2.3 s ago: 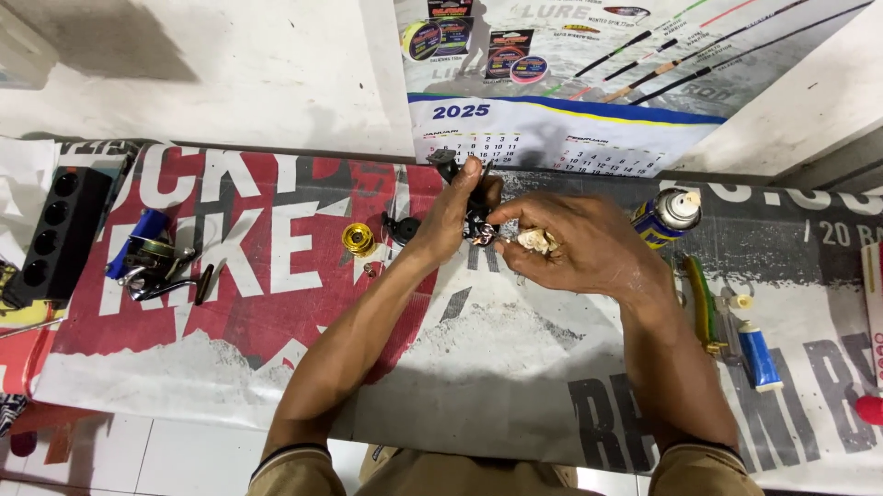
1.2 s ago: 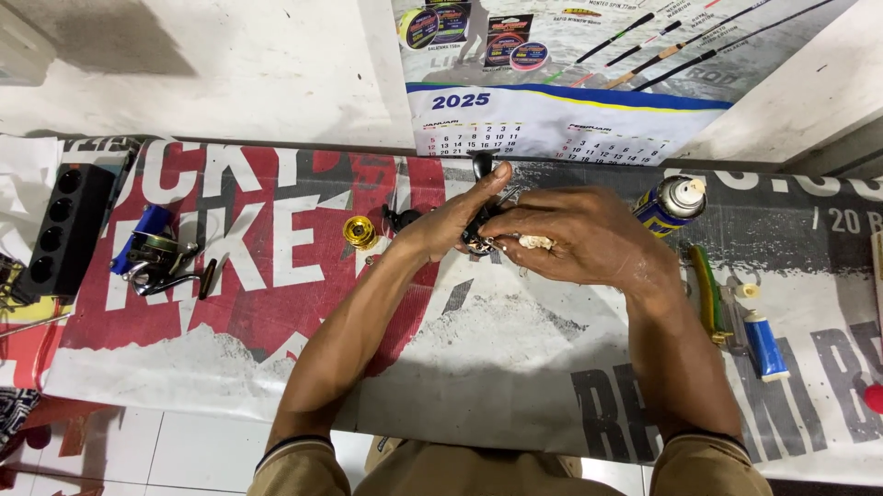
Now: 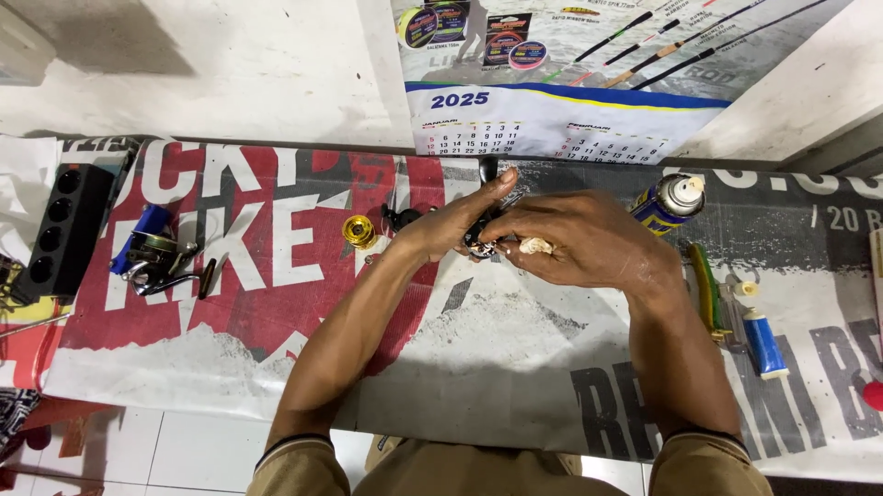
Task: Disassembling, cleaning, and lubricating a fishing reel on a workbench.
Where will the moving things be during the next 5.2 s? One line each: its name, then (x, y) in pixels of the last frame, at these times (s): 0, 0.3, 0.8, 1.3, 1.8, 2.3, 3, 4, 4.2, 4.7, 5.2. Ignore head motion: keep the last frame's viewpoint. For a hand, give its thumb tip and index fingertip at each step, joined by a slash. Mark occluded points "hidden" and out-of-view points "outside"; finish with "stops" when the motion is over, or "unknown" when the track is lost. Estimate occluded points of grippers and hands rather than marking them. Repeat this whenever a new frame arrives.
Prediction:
black fishing reel body: (479, 234) (479, 234) (481, 227) (481, 212) (461, 201) (471, 197) (489, 198) (494, 194) stops
blue and yellow WD-40 spray can: (665, 207) (665, 207) (665, 207) (665, 207) (665, 207) (665, 207) (661, 215) (529, 230) (525, 230) (526, 231) (533, 229)
crumpled stained tissue: (535, 247) (536, 246) (541, 239) (542, 179) (481, 167) (479, 171) hidden hidden hidden (473, 172) (476, 174)
thin metal rod: hidden hidden hidden hidden (438, 155) (446, 155) (460, 169) stops
left hand: (512, 170)/(522, 227) (515, 169)/(522, 227) (495, 166)/(513, 188) (479, 167)/(524, 182) (449, 170)/(496, 137) (463, 165)/(499, 159) (480, 168)/(503, 192) (475, 170)/(485, 185) (474, 170)/(484, 182) (480, 167)/(487, 181) (485, 167)/(489, 187)
right hand: (509, 247)/(484, 240) (512, 246)/(479, 238) (517, 238)/(477, 224) (554, 196)/(531, 156) (493, 186)/(482, 182) (501, 184)/(505, 161) (623, 226)/(704, 176) (519, 231)/(520, 196) (518, 226)/(514, 195) (518, 222)/(511, 193) (524, 230)/(520, 189)

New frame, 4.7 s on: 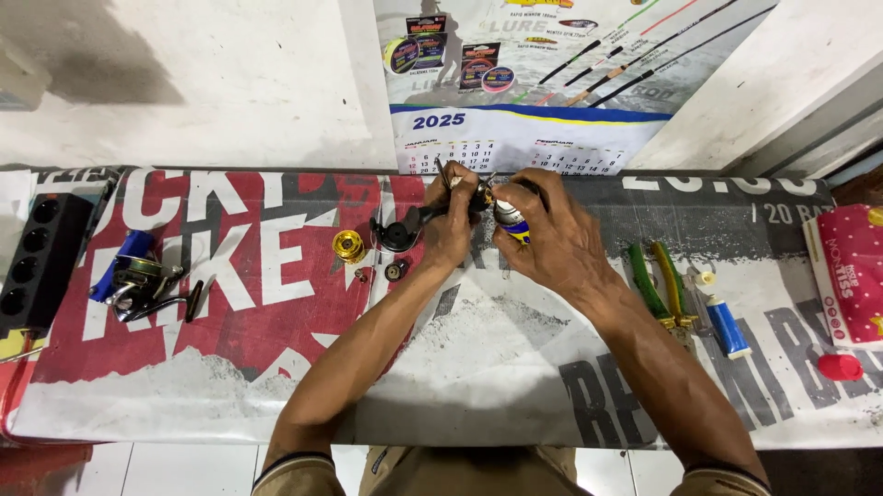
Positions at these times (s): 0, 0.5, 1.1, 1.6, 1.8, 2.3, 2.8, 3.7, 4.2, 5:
black fishing reel body: (477, 198) (480, 198) (481, 200) (467, 211) (459, 222) (454, 229) (454, 233) (450, 225) (452, 216) (456, 209)
blue and yellow WD-40 spray can: (512, 222) (518, 221) (520, 218) (613, 190) (631, 194) (620, 205) (629, 192) stops
thin metal rod: (441, 172) (445, 173) (447, 175) (459, 179) (464, 181) (461, 189) (450, 221) (435, 267) hidden hidden
left hand: (463, 176)/(470, 189) (468, 175)/(472, 193) (472, 175)/(474, 192) (466, 174)/(485, 220) (468, 189)/(478, 225) (443, 201)/(466, 235) (421, 180)/(477, 245) (423, 169)/(478, 236) (426, 157)/(468, 222) (429, 145)/(460, 217)
right hand: (503, 219)/(495, 190) (508, 227)/(503, 188) (506, 216)/(504, 188) (577, 180)/(626, 150) (614, 177)/(659, 153) (610, 198)/(674, 156) (522, 251)/(535, 220) (472, 224)/(458, 212) (475, 214)/(464, 205) (500, 185)/(487, 176)

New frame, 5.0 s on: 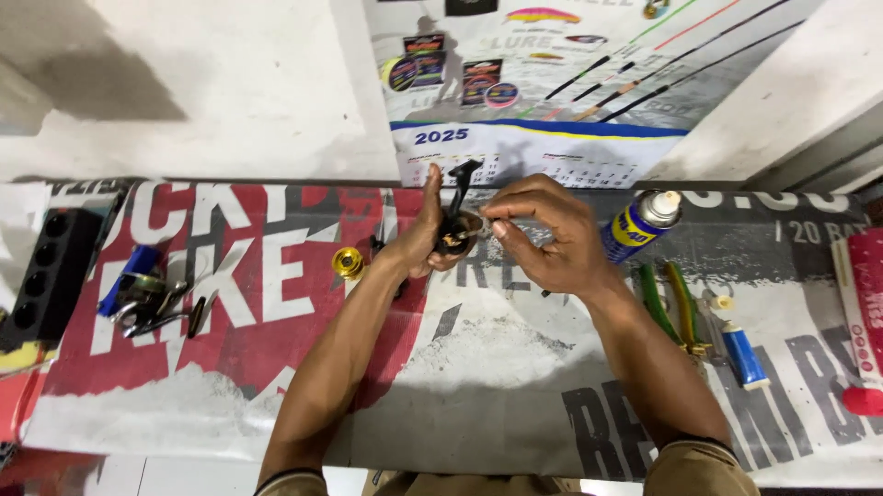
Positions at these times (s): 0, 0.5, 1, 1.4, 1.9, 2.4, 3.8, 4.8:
black fishing reel body: (454, 234) (433, 222) stops
small dark reel bearing: (491, 225) (503, 186) (493, 198) (487, 205) (476, 213) (474, 224) stops
left hand: (426, 169)/(459, 241) (394, 155)/(449, 233) (389, 157)/(450, 228) (389, 155)/(446, 226) (391, 159)/(455, 224) (390, 157)/(446, 228) (390, 157)/(446, 227) (391, 159)/(455, 223)
right hand: (497, 217)/(483, 208) (514, 189)/(501, 178) (504, 200)/(490, 188) (499, 209)/(482, 193) (486, 222)/(474, 200) (476, 234)/(485, 221) (492, 228)/(484, 210) (480, 233)/(472, 208)

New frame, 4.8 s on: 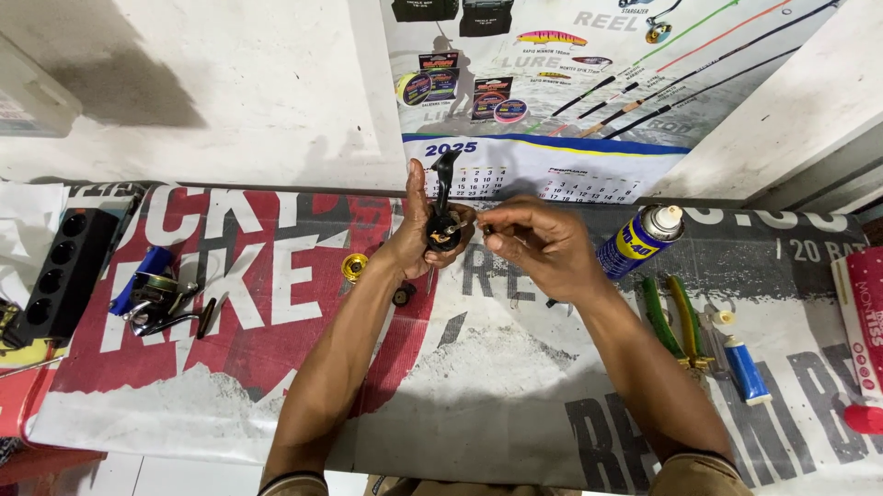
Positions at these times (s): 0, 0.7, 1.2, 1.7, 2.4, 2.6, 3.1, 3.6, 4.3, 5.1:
black fishing reel body: (443, 231) (444, 233) (443, 232) (442, 233) (446, 233) (449, 235) (448, 236) (443, 230) (430, 225) (459, 253)
crumpled stained tissue: hidden hidden hidden hidden hidden hidden hidden hidden (457, 208) (475, 216)
thin metal rod: hidden hidden hidden hidden hidden hidden hidden hidden (429, 185) (459, 204)
left hand: (404, 168)/(463, 231) (406, 166)/(459, 235) (404, 167)/(459, 235) (406, 166)/(462, 232) (410, 168)/(472, 236) (414, 174)/(469, 237) (414, 171)/(470, 238) (413, 163)/(465, 234) (430, 194)/(498, 182) (459, 229)/(520, 178)
right hand: (489, 240)/(482, 216) (488, 240)/(491, 224) (499, 234)/(487, 217) (502, 224)/(487, 213) (497, 234)/(490, 216) (495, 238)/(490, 220) (496, 234)/(491, 218) (493, 237)/(490, 219) (495, 230)/(489, 217) (488, 223)/(478, 211)

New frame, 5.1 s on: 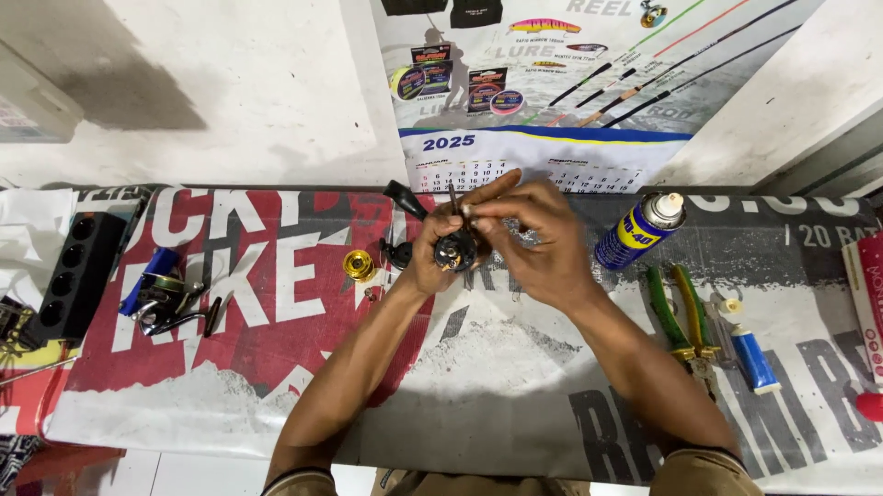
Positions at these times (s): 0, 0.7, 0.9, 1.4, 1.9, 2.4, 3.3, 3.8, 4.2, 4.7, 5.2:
black fishing reel body: (454, 249) (447, 245) (454, 250) (451, 250) (456, 254) (475, 265) (458, 252) (451, 223) (456, 227) (459, 225) (433, 235)
thin metal rod: (453, 201) (445, 194) (455, 196) (459, 198) (458, 197) (462, 205) (443, 198) (434, 220) stops
small dark reel bearing: hidden hidden hidden hidden hidden hidden hidden (492, 208) (494, 226) (484, 232) (501, 225)
left hand: (453, 225)/(514, 173) (446, 221)/(500, 163) (449, 228)/(486, 198) (451, 227)/(505, 177) (458, 229)/(501, 179) (482, 239)/(478, 155) (462, 229)/(483, 147) (445, 192)/(449, 197) (449, 199)/(446, 204) (455, 196)/(452, 204) (436, 209)/(442, 210)
right hand: (482, 219)/(471, 208) (496, 222)/(488, 213) (489, 227)/(483, 220) (512, 219)/(506, 211) (491, 216)/(483, 209) (483, 227)/(475, 206) (496, 216)/(488, 204) (502, 213)/(504, 202) (496, 237)/(496, 213) (487, 236)/(484, 219) (503, 234)/(503, 208)

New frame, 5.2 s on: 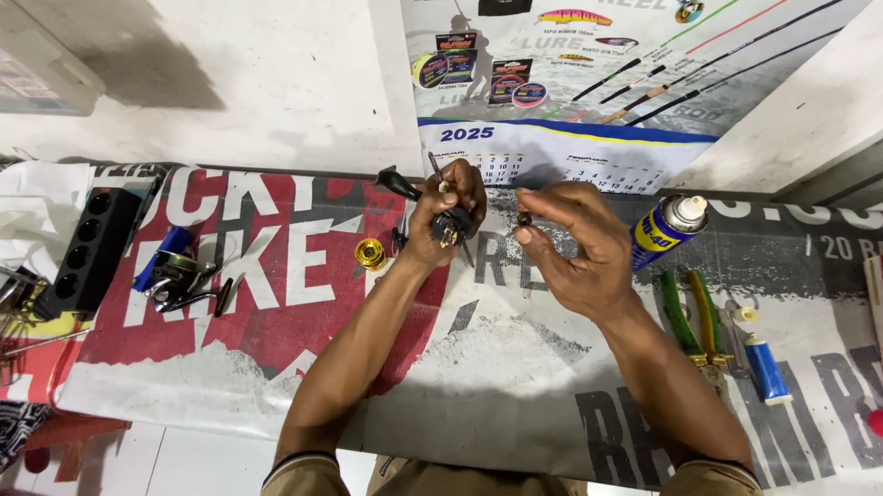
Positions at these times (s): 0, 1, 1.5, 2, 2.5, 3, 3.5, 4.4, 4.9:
black fishing reel body: (450, 225) (414, 203) (433, 204) (448, 209) (464, 224) (462, 227) (463, 227) (465, 210) (467, 213)
blue and yellow WD-40 spray can: (664, 230) (664, 230) (664, 230) (658, 234) (546, 276) (498, 277) (496, 273) (605, 231) (619, 230)
thin metal rod: (451, 209) (414, 187) (431, 193) (446, 202) (457, 209) (449, 181) (449, 180) (441, 171) (425, 175)
small dark reel bearing: (524, 218) (472, 278) stops
left hand: (454, 198)/(461, 200) (413, 174)/(422, 180) (436, 175)/(439, 181) (451, 178)/(455, 189) (475, 198)/(472, 202) (476, 202)/(474, 205) (476, 199)/(473, 204) (466, 181)/(470, 192) (462, 184)/(464, 196)
right hand: (523, 227)/(526, 200) (473, 284)/(465, 252) (508, 269)/(513, 263) (633, 226)/(710, 194) (524, 279)/(538, 237) (487, 288)/(482, 232) (483, 287)/(482, 231) (586, 233)/(629, 170) (608, 236)/(658, 176)

